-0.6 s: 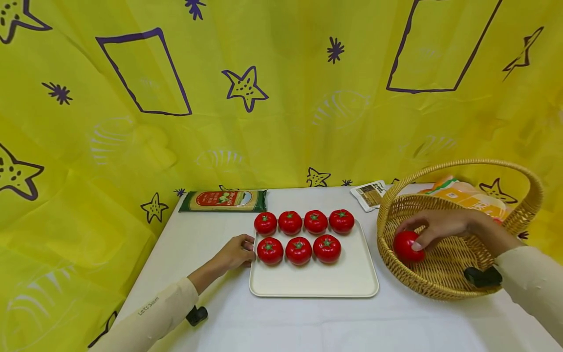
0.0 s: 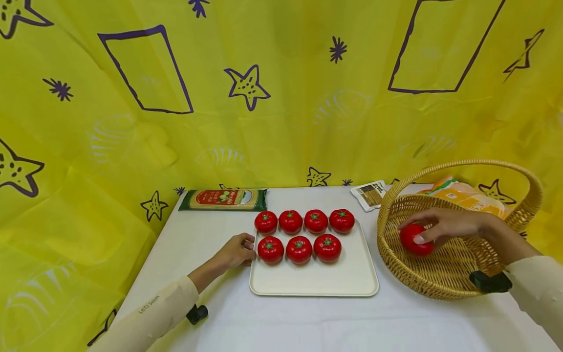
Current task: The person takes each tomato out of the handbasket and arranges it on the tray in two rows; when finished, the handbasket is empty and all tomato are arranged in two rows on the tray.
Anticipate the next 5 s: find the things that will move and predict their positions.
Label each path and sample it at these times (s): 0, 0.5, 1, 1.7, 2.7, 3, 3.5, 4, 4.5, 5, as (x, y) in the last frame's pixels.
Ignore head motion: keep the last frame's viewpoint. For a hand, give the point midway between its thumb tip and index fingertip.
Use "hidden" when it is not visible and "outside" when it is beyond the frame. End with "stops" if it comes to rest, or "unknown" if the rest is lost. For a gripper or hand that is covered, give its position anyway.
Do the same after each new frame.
red tomato: (417, 240) (422, 237) (428, 234) (429, 238) (410, 247) (395, 248) (370, 246) (354, 241) stops
right hand: (415, 234) (421, 231) (424, 231) (429, 236) (408, 245) (393, 247) (369, 244) (354, 237) stops

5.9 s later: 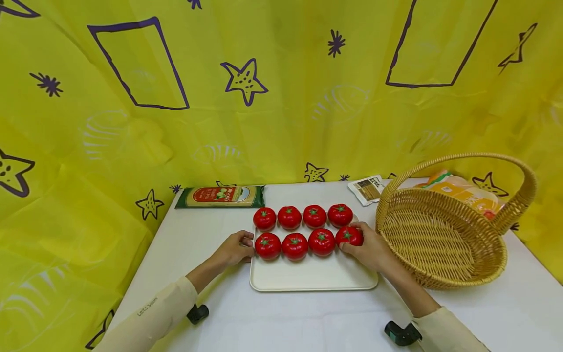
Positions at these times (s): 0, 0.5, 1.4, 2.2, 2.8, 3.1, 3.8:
left hand: (258, 246) (259, 246) (259, 246) (259, 246) (259, 247) (259, 246) (250, 236)
right hand: (351, 236) (352, 238) (350, 235) (350, 230) (352, 230) (354, 233) (363, 234)

